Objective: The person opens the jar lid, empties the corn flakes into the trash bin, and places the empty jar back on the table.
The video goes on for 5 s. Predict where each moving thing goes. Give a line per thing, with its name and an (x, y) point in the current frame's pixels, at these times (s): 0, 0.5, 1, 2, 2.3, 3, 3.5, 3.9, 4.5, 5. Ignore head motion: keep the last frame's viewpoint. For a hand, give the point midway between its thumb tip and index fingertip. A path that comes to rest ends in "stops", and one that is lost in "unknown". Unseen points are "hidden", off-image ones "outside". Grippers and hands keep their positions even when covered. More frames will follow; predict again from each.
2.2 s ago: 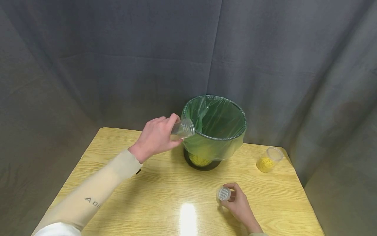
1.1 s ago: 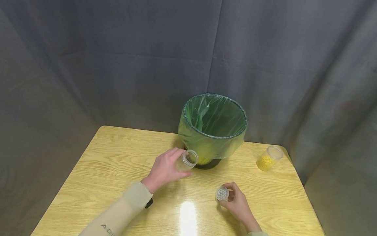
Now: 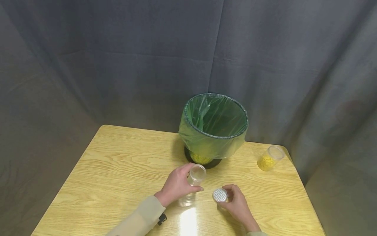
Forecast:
small clear shaker jar: (195, 177) (197, 179) (202, 178) (205, 178) (204, 180) stops
left hand: (201, 175) (204, 178) (206, 176) (208, 177) (207, 178) (205, 179) (203, 180) (199, 181) (192, 179) (185, 172)
right hand: (219, 191) (219, 191) (218, 189) (218, 187) (218, 187) (218, 186) (225, 177) (236, 175) (256, 170) (273, 158)

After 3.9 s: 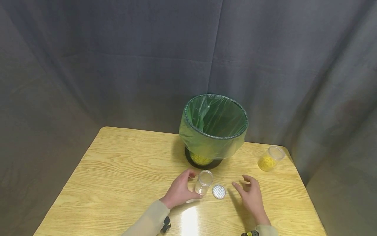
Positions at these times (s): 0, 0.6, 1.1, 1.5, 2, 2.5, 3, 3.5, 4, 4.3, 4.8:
wide clear plastic jar of corn flakes: (271, 159) (271, 159) (271, 159) (271, 159) (271, 159) (271, 160) (271, 159) (271, 153) (270, 148) (271, 146) (273, 146)
translucent plastic lid: (277, 152) (277, 152) (277, 152) (277, 153) (277, 152) (277, 152) (278, 152) (278, 146) (278, 140) (279, 138) (281, 138)
left hand: (199, 181) (193, 180) (185, 172) (183, 170) (182, 170) (184, 171) (187, 174) stops
right hand: (237, 175) (257, 171) (273, 159) (275, 153) (271, 149) (270, 151) (270, 150) (271, 145) (269, 138) stops

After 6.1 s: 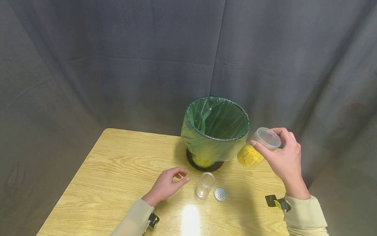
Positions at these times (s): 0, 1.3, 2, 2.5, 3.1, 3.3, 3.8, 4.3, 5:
wide clear plastic jar of corn flakes: (257, 148) (218, 164) (202, 167) (194, 169) (194, 170) (195, 171) (196, 176) (195, 183) (195, 178)
translucent plastic lid: (268, 138) (226, 152) (208, 157) (201, 161) (201, 164) (201, 164) (204, 167) (203, 173) (205, 169)
left hand: (190, 173) (202, 173) (202, 171) (200, 167) (198, 169) (199, 171) (202, 178) (205, 185) (200, 180)
right hand: (257, 137) (217, 152) (201, 157) (194, 160) (193, 162) (194, 163) (200, 166) (196, 171) (200, 166)

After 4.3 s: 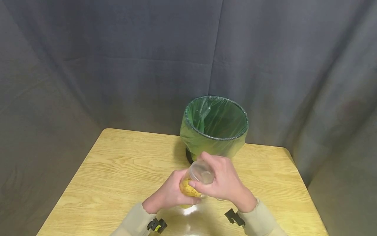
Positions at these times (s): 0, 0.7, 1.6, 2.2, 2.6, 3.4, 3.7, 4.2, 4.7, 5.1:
left hand: (204, 184) (200, 179) (199, 181) (197, 184) stops
right hand: (195, 170) (199, 165) (198, 171) (199, 177) (204, 178) (203, 179) (201, 178) (205, 175) (202, 176) (205, 174)

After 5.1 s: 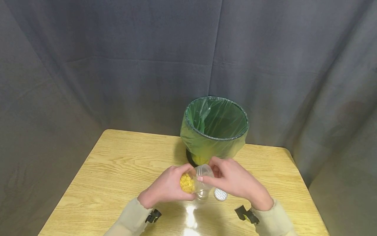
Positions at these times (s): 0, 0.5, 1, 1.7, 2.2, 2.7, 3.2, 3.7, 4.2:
wide clear plastic jar of corn flakes: (192, 181) (193, 181) (193, 182) (192, 180) (192, 177) (191, 173) (190, 168) (190, 165) (188, 161)
translucent plastic lid: (205, 176) (207, 177) (207, 178) (216, 172) (222, 170) (226, 169) (231, 169) (237, 171) (242, 173)
left hand: (197, 183) (197, 183) (197, 184) (196, 182) (196, 180) (195, 177) (193, 172) (192, 169) (190, 166)
right hand: (206, 174) (206, 176) (206, 177) (213, 170) (219, 168) (224, 167) (229, 167) (233, 168) (237, 168)

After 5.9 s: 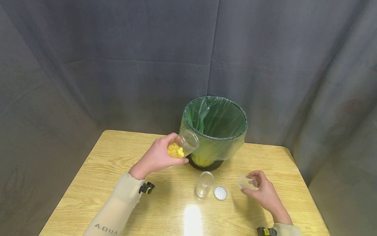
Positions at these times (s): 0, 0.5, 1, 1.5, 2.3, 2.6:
wide clear plastic jar of corn flakes: (182, 146) (182, 139) (181, 133) (180, 127) (180, 122) (181, 121)
translucent plastic lid: (248, 184) (247, 187) (244, 191) (241, 193) (238, 193) (237, 193)
left hand: (186, 151) (187, 146) (185, 140) (184, 134) (184, 129) (184, 128)
right hand: (243, 178) (242, 180) (240, 184) (239, 187) (234, 189) (234, 190)

